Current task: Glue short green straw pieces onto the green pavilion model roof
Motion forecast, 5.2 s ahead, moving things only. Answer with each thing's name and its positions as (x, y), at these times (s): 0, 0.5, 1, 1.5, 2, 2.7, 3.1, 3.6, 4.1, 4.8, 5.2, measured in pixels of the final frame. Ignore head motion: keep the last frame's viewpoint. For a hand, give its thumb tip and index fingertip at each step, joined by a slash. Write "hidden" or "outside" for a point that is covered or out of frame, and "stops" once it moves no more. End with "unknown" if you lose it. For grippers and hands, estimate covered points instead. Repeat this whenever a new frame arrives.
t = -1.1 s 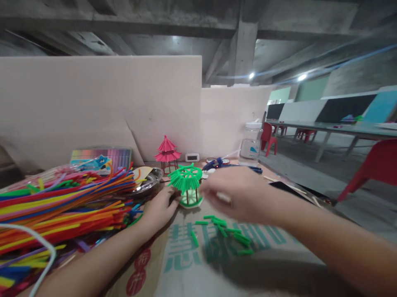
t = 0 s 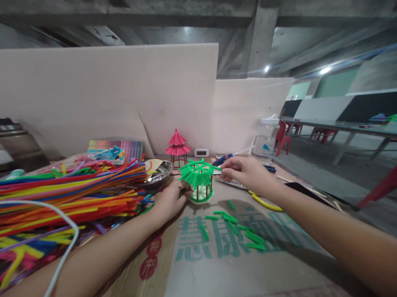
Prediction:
short green straw piece: (216, 168) (215, 175) (214, 179) (204, 196) (210, 190) (219, 174) (215, 176) (215, 178) (213, 178) (213, 184) (212, 185)
left hand: (190, 192)/(191, 192) (186, 189)/(187, 189) (189, 190)/(188, 187) (209, 205)/(208, 207) (203, 199)/(203, 206) (195, 192)/(186, 197) (194, 191)/(189, 185) (190, 191)/(190, 188) unknown
right hand: (221, 171)/(221, 172) (219, 182)/(221, 192) (220, 186)/(223, 196) (214, 200)/(213, 207) (216, 197)/(220, 205) (224, 183)/(227, 190) (220, 185)/(223, 192) (219, 186)/(222, 194) (218, 186)/(221, 194) (218, 191)/(221, 198) (216, 192)/(220, 199)

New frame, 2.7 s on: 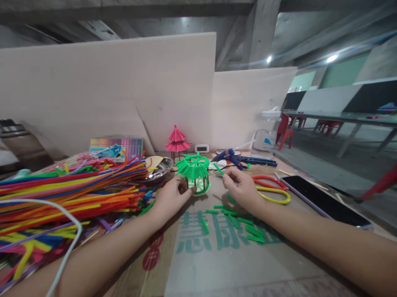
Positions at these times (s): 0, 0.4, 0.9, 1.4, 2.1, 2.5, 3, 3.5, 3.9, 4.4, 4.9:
short green straw piece: (218, 169) (214, 171) (214, 173) (212, 173) (212, 179) (212, 180) (211, 180) (209, 180) (210, 181) hidden hidden
left hand: (194, 187)/(186, 192) (194, 186)/(189, 181) (190, 186)/(191, 184) unknown
right hand: (223, 178)/(226, 185) (219, 179)/(223, 187) (219, 181)/(222, 188) (218, 181)/(220, 188) (217, 186)/(221, 193) (216, 187)/(220, 194) (215, 188)/(218, 194) (213, 188)/(216, 194) (213, 180)/(217, 196) (206, 191)/(209, 189) (205, 188)/(207, 186)

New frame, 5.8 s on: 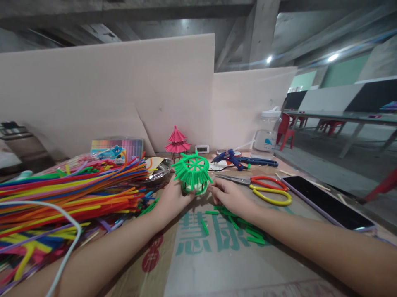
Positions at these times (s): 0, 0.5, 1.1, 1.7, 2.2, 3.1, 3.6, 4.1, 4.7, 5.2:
right hand: (208, 189)/(210, 193) (207, 188)/(209, 184) (206, 194)/(207, 195) (211, 178)/(212, 193) (207, 183)/(212, 193) (215, 189)/(209, 178) (214, 188)/(209, 180) (212, 200)/(214, 205) (205, 208)/(210, 210) (213, 187)/(212, 187)

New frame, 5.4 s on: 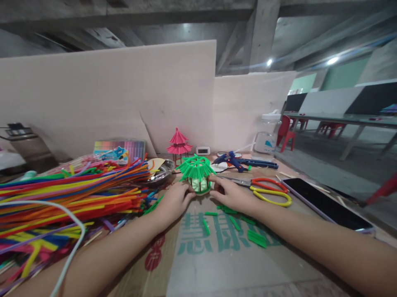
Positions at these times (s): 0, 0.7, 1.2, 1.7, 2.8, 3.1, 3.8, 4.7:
green pavilion model: (197, 174) (200, 177) (200, 176) (202, 174) stops
left hand: (194, 194)/(194, 195) (196, 191)/(197, 191) (194, 193)/(196, 190) (193, 192)/(197, 186) (190, 193)/(194, 194) (190, 193)/(196, 191) (194, 188)/(195, 189) (191, 190)/(194, 193)
right hand: (211, 193)/(205, 184) (210, 193)/(207, 196) (210, 192)/(208, 196) (217, 188)/(217, 189) (219, 183)/(215, 178) (220, 180)/(219, 183) (216, 174)/(220, 182) (213, 179)/(218, 190)

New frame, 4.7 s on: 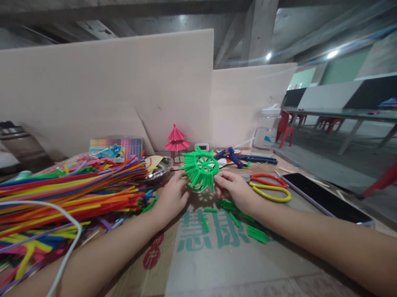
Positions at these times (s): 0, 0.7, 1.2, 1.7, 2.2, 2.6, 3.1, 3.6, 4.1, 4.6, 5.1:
left hand: (190, 188)/(193, 190) (191, 187)/(194, 188) (193, 185)/(193, 186) (194, 186)/(194, 184) (195, 187)/(198, 182) (196, 189)/(200, 182) (195, 188)/(197, 186) (196, 189)/(200, 183) (197, 190)/(201, 185) (196, 187)/(196, 185) (196, 189)/(194, 192)
right hand: (212, 176)/(217, 186) (215, 182)/(213, 179) (220, 169)/(224, 180) (206, 182)/(205, 185) (204, 182)/(208, 191) (206, 180)/(214, 193) (204, 184)/(211, 194) (205, 183)/(211, 190) (206, 181)/(213, 191) (205, 184)/(211, 194) (204, 184)/(207, 187)

